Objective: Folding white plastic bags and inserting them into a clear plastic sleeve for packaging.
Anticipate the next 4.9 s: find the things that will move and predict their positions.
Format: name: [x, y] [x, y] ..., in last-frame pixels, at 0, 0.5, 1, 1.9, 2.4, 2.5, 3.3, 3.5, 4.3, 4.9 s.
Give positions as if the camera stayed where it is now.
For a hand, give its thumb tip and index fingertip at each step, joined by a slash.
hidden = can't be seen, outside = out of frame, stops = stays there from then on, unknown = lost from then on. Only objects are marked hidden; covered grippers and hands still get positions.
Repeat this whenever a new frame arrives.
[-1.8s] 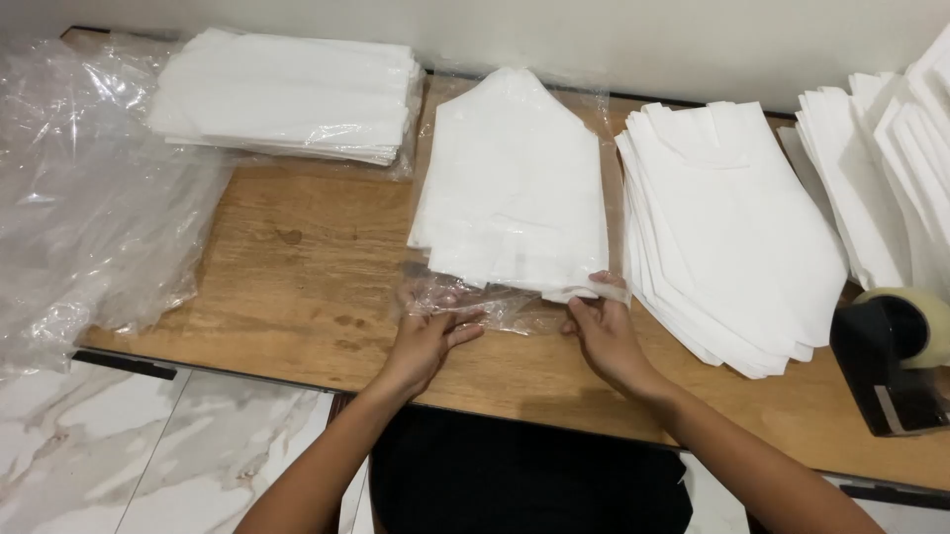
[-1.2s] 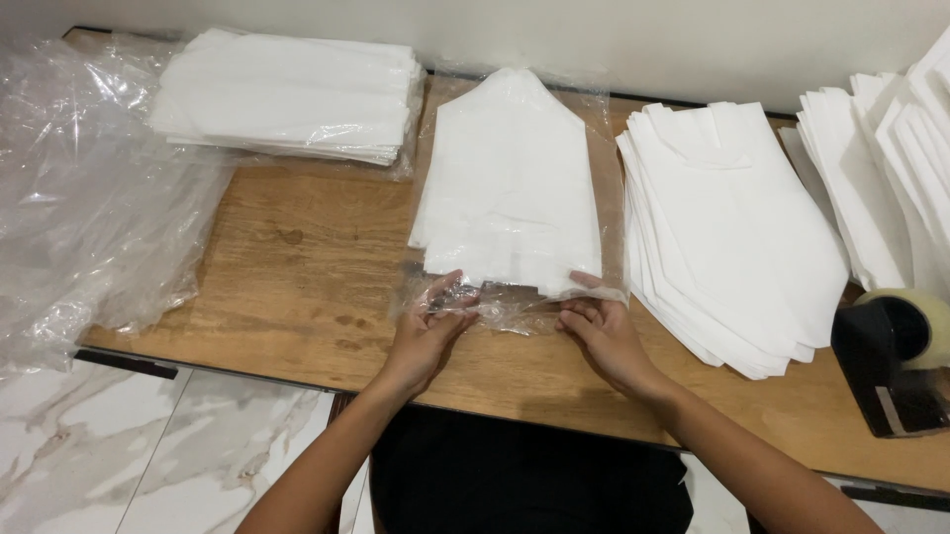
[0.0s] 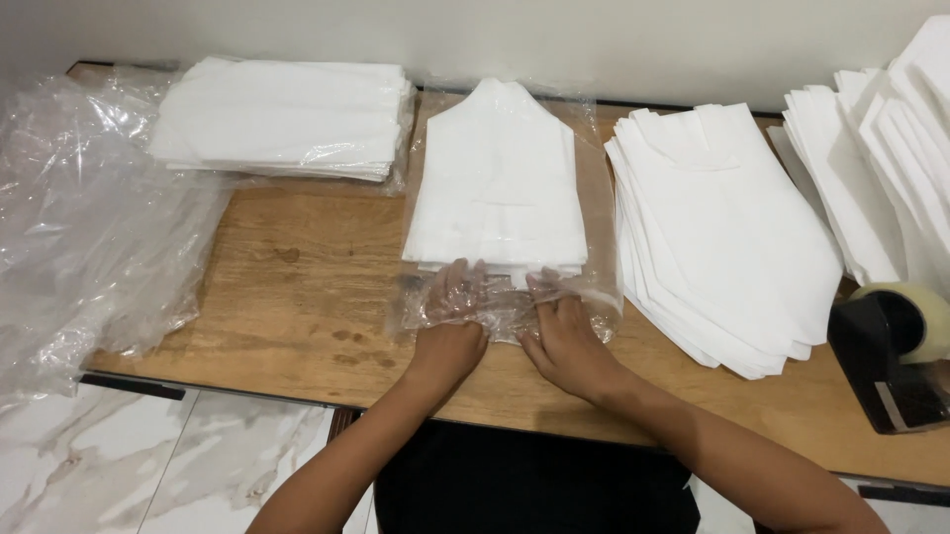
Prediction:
left hand: [485, 326]/[483, 286] [483, 328]/[473, 288] [474, 328]/[468, 290] [463, 273]/[421, 258] [482, 307]/[425, 262] [484, 304]/[427, 262] [508, 338]/[484, 356] [518, 300]/[525, 238] [531, 282]/[535, 243] [516, 250]/[519, 218]
right hand: [514, 335]/[524, 275] [518, 342]/[537, 324] [516, 334]/[546, 273] [510, 330]/[552, 327] [510, 329]/[556, 289] [511, 328]/[552, 341] [517, 326]/[538, 297] [532, 290]/[557, 255] [558, 288]/[564, 295] [555, 275]/[564, 262]

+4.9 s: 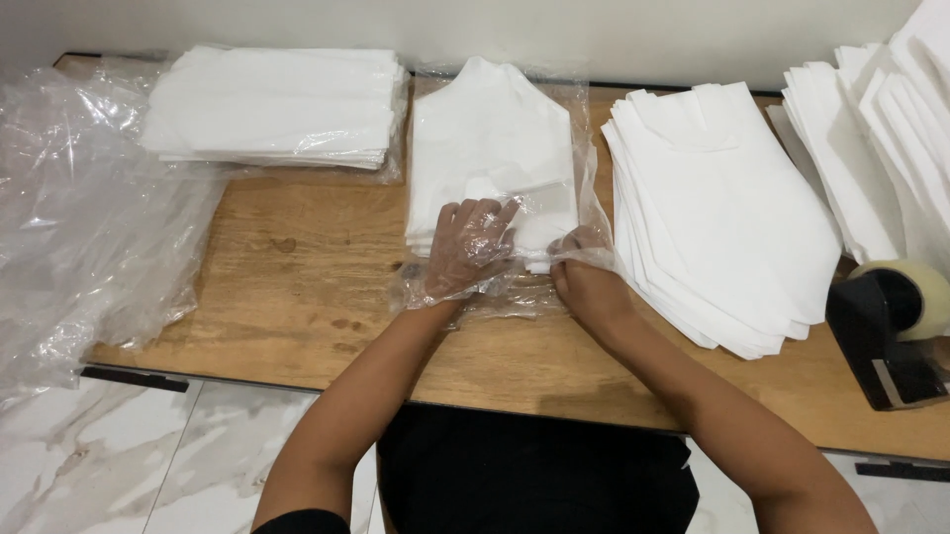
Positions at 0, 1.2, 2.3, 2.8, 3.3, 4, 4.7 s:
left hand: [512, 236]/[516, 203] [524, 273]/[512, 209] [524, 251]/[502, 237] [524, 258]/[511, 224] [510, 263]/[526, 225] [731, 212]/[683, 179] [681, 253]/[649, 197]
right hand: [553, 260]/[562, 247] [548, 274]/[560, 282] [543, 266]/[553, 285] [533, 287]/[553, 289] [516, 306]/[532, 303] [758, 142]/[783, 124] [730, 183]/[800, 179]

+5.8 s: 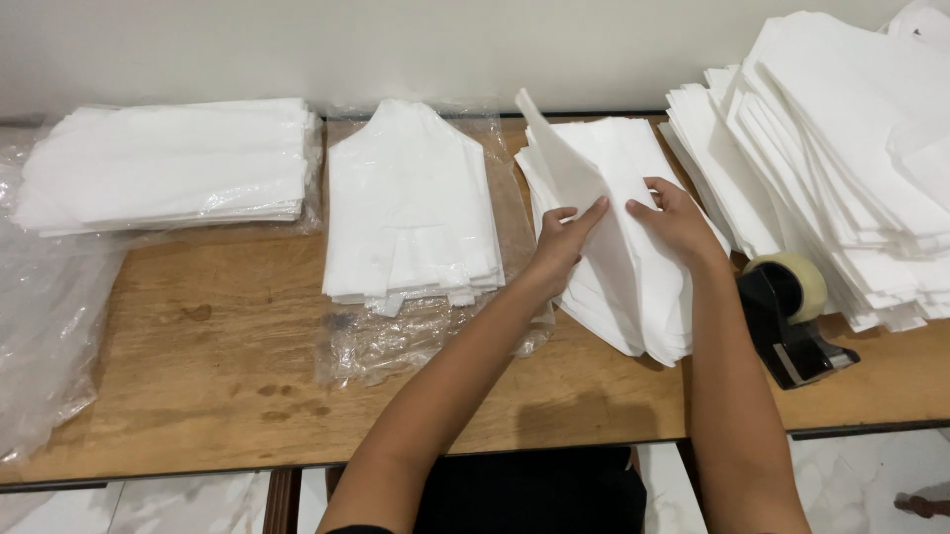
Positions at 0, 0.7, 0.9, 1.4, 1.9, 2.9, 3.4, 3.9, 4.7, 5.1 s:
white plastic bag bundle: [623, 230] [496, 278] [491, 289] [453, 283] [505, 294] [487, 306] [494, 296] [496, 299] [483, 299] [487, 296]
left hand: [608, 197]/[576, 212] [459, 240]/[467, 215] [447, 245]/[456, 218] [408, 238]/[402, 244] [366, 314]/[345, 263] [410, 360]/[397, 337] [408, 360]/[397, 338] [408, 358]/[396, 339] [407, 358]/[362, 305] [402, 354]/[352, 301]
right hand: [635, 203]/[637, 189] [496, 255]/[475, 216] [460, 296]/[427, 267] [484, 270]/[478, 205] [521, 252]/[496, 230] [455, 319]/[455, 274] [617, 221]/[644, 194] [422, 350]/[418, 298] [541, 258]/[559, 208] [453, 320]/[431, 271]

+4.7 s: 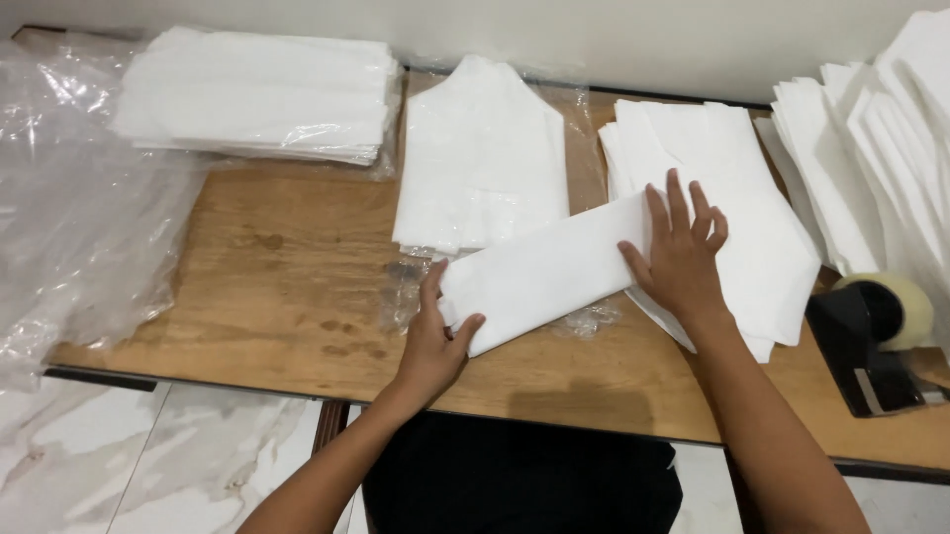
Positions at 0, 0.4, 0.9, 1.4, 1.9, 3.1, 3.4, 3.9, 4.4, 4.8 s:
white plastic bag bundle: [572, 270] [574, 269] [580, 271] [581, 278] [591, 291] [590, 290] [586, 284] stops
left hand: [481, 318]/[441, 258] [475, 313]/[432, 253] [481, 313]/[458, 273] [462, 306]/[476, 286] [481, 346]/[475, 278] [482, 349]/[476, 276] [484, 347]/[469, 271] [486, 349]/[463, 269] stops
right hand: [623, 240]/[652, 190] [520, 289]/[505, 236] [524, 292]/[527, 284] [529, 345]/[525, 334] [507, 339]/[523, 339] [506, 327]/[509, 308] [501, 332]/[489, 283] [604, 280]/[620, 234] [493, 335]/[488, 278] [580, 283]/[592, 232]

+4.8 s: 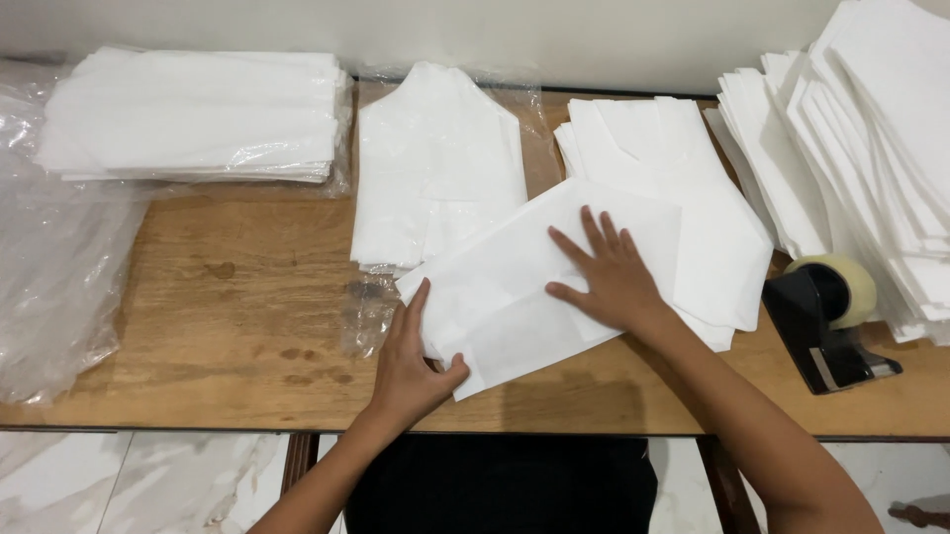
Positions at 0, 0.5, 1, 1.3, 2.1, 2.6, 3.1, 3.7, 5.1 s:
left hand: [456, 361]/[423, 278] [456, 361]/[425, 278] [458, 353]/[446, 312] [459, 350]/[447, 314] [459, 355]/[447, 301] [460, 352]/[439, 301] [461, 352]/[437, 299] [463, 354]/[437, 298] [455, 350]/[448, 300]
right hand: [542, 286]/[551, 234] [627, 220]/[643, 186] [524, 292]/[508, 235] [554, 320]/[539, 302] [450, 364]/[453, 292] [507, 285]/[520, 230] [482, 312]/[480, 241] [500, 288]/[517, 227] [569, 237]/[609, 187]

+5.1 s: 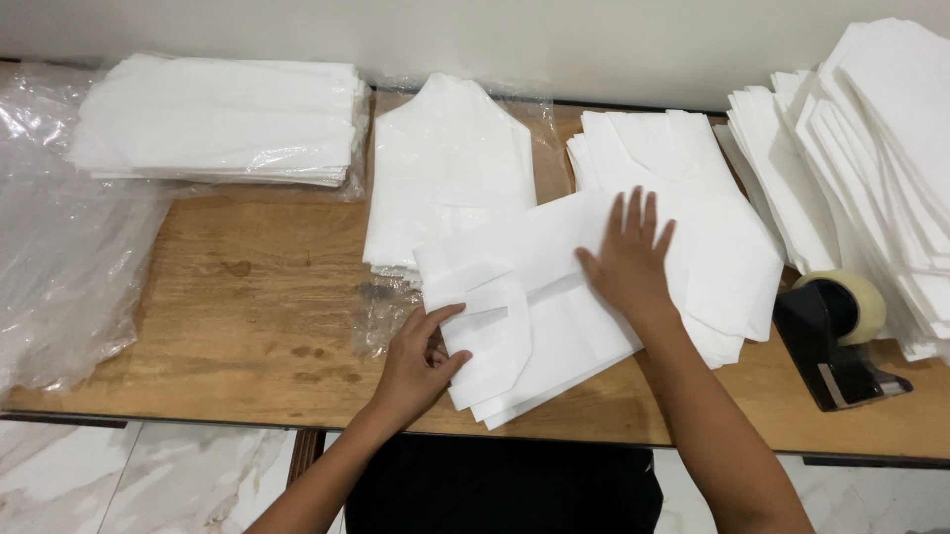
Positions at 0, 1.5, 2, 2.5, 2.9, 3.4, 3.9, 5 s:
white plastic bag bundle: [551, 301] [550, 305] [559, 302] [555, 306] [552, 308] [556, 308] [552, 313] [573, 336]
left hand: [464, 355]/[459, 306] [448, 364]/[429, 289] [468, 359]/[459, 305] [473, 369]/[448, 294] [475, 369]/[447, 294] [473, 372]/[445, 296] [474, 372]/[446, 296] [452, 383]/[472, 343]
right hand: [579, 248]/[619, 200] [472, 352]/[526, 371] [467, 382]/[473, 302] [473, 367]/[462, 303] [553, 302]/[567, 253] [508, 335]/[486, 284] [598, 289]/[588, 257] [546, 359]/[549, 342]

